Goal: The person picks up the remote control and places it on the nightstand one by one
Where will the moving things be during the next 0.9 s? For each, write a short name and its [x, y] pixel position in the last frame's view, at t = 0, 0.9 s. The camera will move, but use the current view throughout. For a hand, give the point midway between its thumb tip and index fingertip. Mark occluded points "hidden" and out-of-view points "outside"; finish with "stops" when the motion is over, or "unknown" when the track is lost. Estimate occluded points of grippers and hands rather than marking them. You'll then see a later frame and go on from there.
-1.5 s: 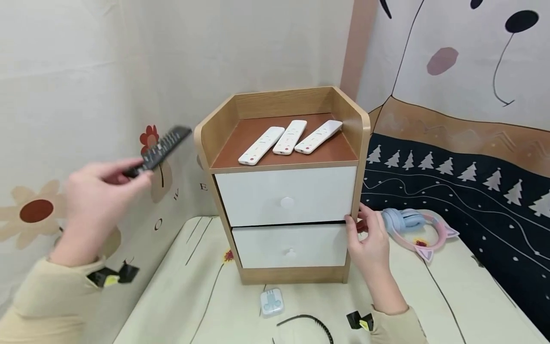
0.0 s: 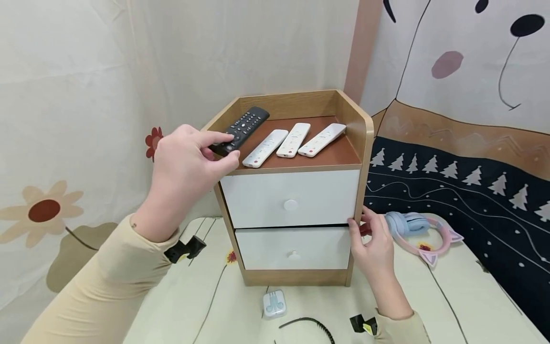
black remote control: [240, 131] [240, 150]
left hand: [225, 146] [229, 163]

